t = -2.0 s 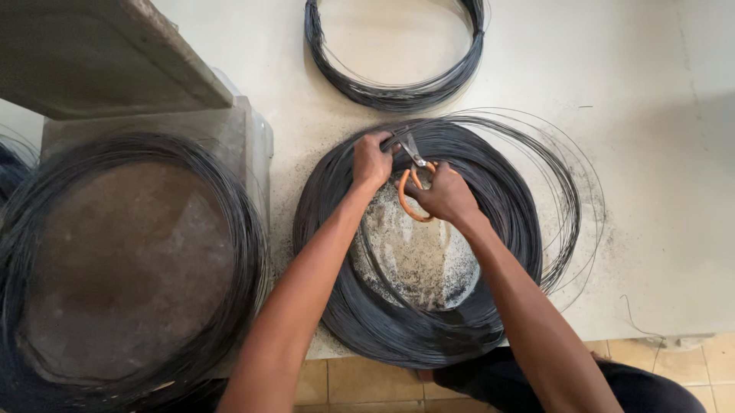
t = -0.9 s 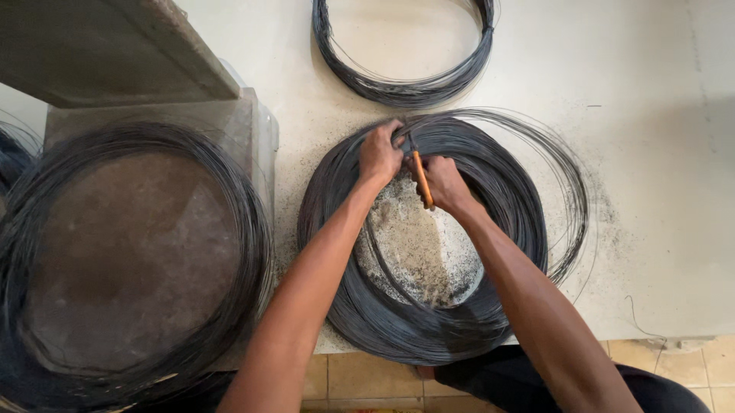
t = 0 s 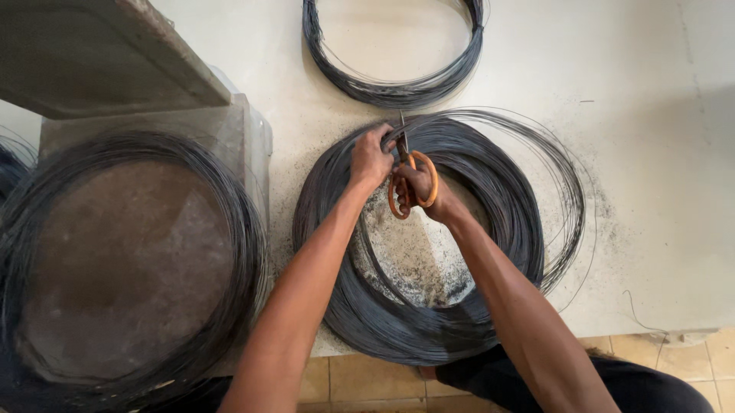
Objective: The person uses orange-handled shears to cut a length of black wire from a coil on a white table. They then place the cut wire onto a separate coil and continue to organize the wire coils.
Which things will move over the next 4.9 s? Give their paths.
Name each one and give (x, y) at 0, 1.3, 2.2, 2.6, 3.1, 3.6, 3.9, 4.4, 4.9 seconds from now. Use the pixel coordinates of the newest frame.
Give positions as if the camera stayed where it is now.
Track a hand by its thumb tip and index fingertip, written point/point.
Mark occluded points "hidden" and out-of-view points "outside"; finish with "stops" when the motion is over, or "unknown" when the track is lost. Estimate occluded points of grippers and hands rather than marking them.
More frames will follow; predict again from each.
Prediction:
orange-handled shears: (409, 169) (429, 233) stops
thin loose bundle of black wire loops: (473, 216) (491, 240) (590, 331) (604, 368) (497, 320) (468, 304) (514, 343) (555, 366) (592, 401)
left hand: (396, 142)/(396, 134) (393, 170)/(403, 147) (388, 183)/(395, 148) (395, 235)/(393, 179) (390, 237)/(388, 221) (369, 239)/(368, 227) (375, 251)/(367, 226) (379, 244)/(338, 200) (384, 236)/(334, 173)
right hand: (393, 170)/(394, 183) (570, 218)/(645, 212) outside outside (593, 281)/(625, 280) (579, 272)/(573, 270) (679, 320)/(676, 297) outside outside

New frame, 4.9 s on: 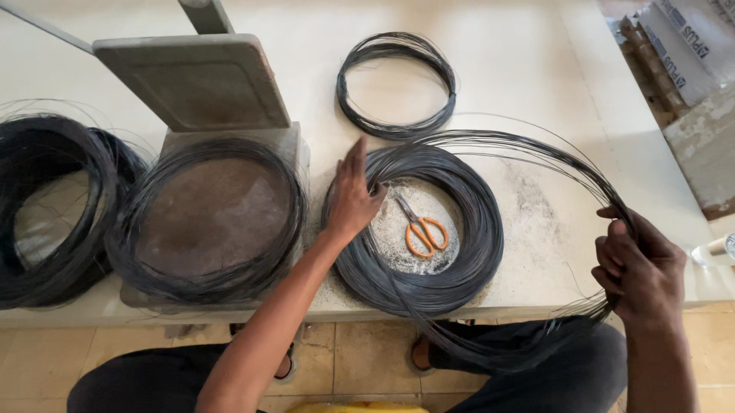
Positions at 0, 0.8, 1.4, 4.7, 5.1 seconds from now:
thin loose bundle of black wire loops: (496, 247) (443, 243) (228, 213) hidden hidden
left hand: (386, 185)/(361, 137) (325, 186)/(325, 186) (104, 178)/(107, 178) (375, 293)/(368, 269) (374, 298)/(367, 272)
right hand: (610, 222)/(600, 216) (543, 203)/(531, 193) (294, 150)/(299, 139) unknown

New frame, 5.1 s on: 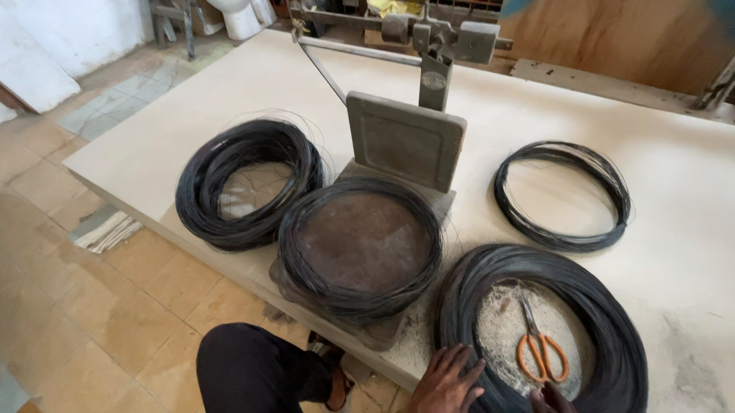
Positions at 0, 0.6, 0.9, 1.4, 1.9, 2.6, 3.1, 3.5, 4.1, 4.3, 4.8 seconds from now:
left hand: (482, 391)/(482, 361) (446, 386)/(472, 369) (493, 393)/(499, 379) (486, 389)/(492, 387) (472, 390)/(486, 384) (529, 306)/(527, 303) (551, 261)/(549, 261) (572, 243)/(574, 238) (561, 246)/(528, 225) (534, 357)/(531, 349) (492, 383)/(488, 383)
right hand: (531, 394)/(544, 383) (518, 399)/(517, 386) (545, 364)/(556, 354) (506, 394)/(507, 388) (604, 410)/(629, 412) (574, 399)/(577, 397) (548, 389)/(548, 379) (507, 328)/(510, 319) (502, 359)/(494, 360) (508, 370)/(502, 360) (514, 403)/(522, 395)

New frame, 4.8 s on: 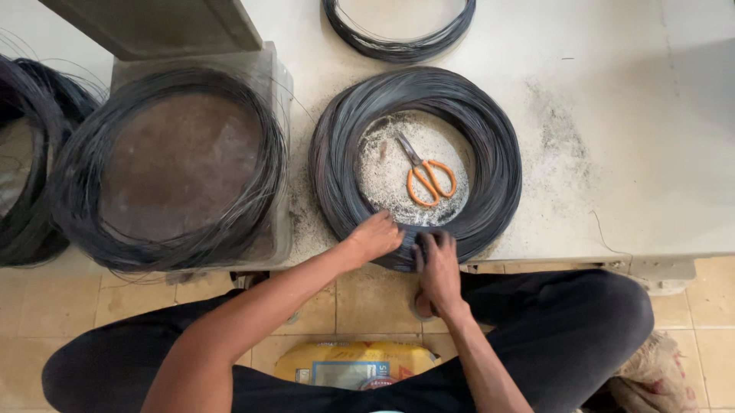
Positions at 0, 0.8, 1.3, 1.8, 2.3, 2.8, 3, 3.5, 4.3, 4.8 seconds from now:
orange-handled shears: (424, 171) (424, 171) (424, 171) (424, 171) (424, 171) (424, 171) (424, 171) (426, 172) (539, 221) (545, 216)
single strand of black wire: hidden hidden hidden hidden (526, 136) hidden hidden hidden (528, 186) (544, 186)
left hand: (395, 237)/(393, 239) (376, 242)/(372, 237) (385, 226)/(396, 197) (389, 230)/(398, 203) (394, 223)/(394, 203) (386, 202)/(395, 202) (377, 198)/(387, 199) (370, 194)/(380, 195) (363, 196)/(373, 194) (372, 207)/(383, 209)
right hand: (414, 248)/(419, 236) (384, 227)/(383, 229) (387, 224)/(387, 231) (383, 216)/(379, 222) (379, 191)/(377, 194) (388, 231)/(385, 224) (395, 231)/(393, 238) (430, 186)/(443, 175) (500, 219)/(518, 236) (518, 220)/(532, 222)

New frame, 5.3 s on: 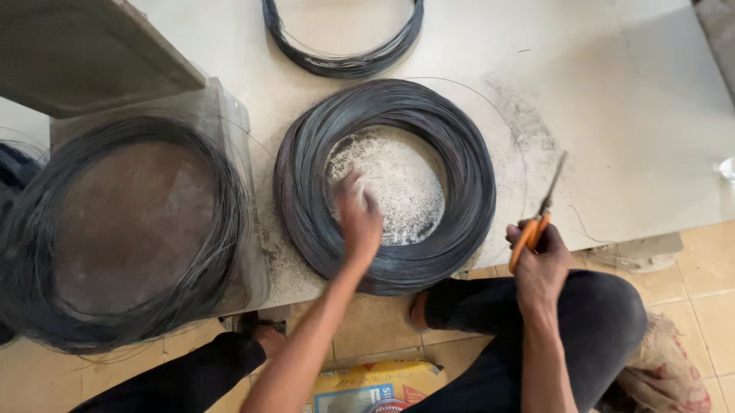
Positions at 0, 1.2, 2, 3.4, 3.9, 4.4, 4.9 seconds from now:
orange-handled shears: (540, 220) (440, 239) (395, 132) (396, 176) stops
single strand of black wire: (524, 172) (522, 164) hidden (504, 185) (505, 169) (541, 231) (562, 246)
left hand: (368, 189)/(363, 169) (373, 92)/(370, 87) (379, 111)/(385, 106) (369, 115)/(370, 89) (379, 239)/(389, 227) (442, 312)/(443, 291) (400, 307)/(418, 297)
right hand: (505, 227)/(522, 224) (427, 226)/(427, 215) (384, 118)/(384, 145) (389, 186)/(403, 181) (510, 182)/(519, 194) (553, 199)/(546, 196) (606, 203)/(607, 196)

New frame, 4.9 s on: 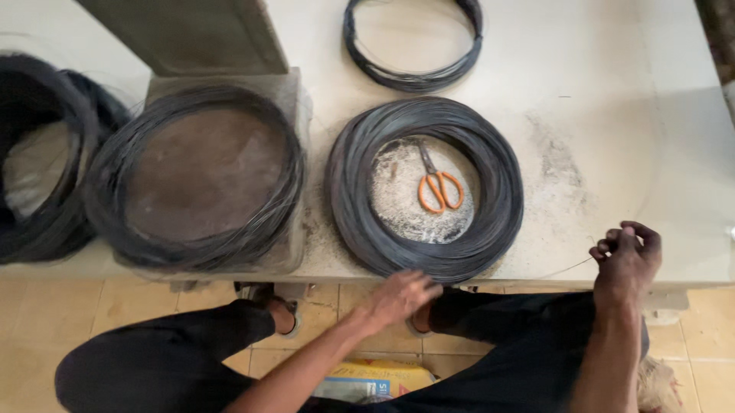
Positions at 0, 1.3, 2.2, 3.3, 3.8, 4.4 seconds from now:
medium coil of black wire: (196, 179) (196, 179) (201, 179) (246, 197) (241, 192) (229, 181)
left hand: (421, 296)/(440, 289) (304, 214)/(296, 188) (288, 260)/(238, 217) (297, 277)/(298, 262) (284, 261)/(281, 240) (259, 252)/(255, 230)
right hand: (625, 231)/(627, 226) (436, 232)/(432, 226) (336, 252)/(339, 249) (320, 219)/(319, 238) (307, 216)/(313, 229) (292, 213)/(300, 228)

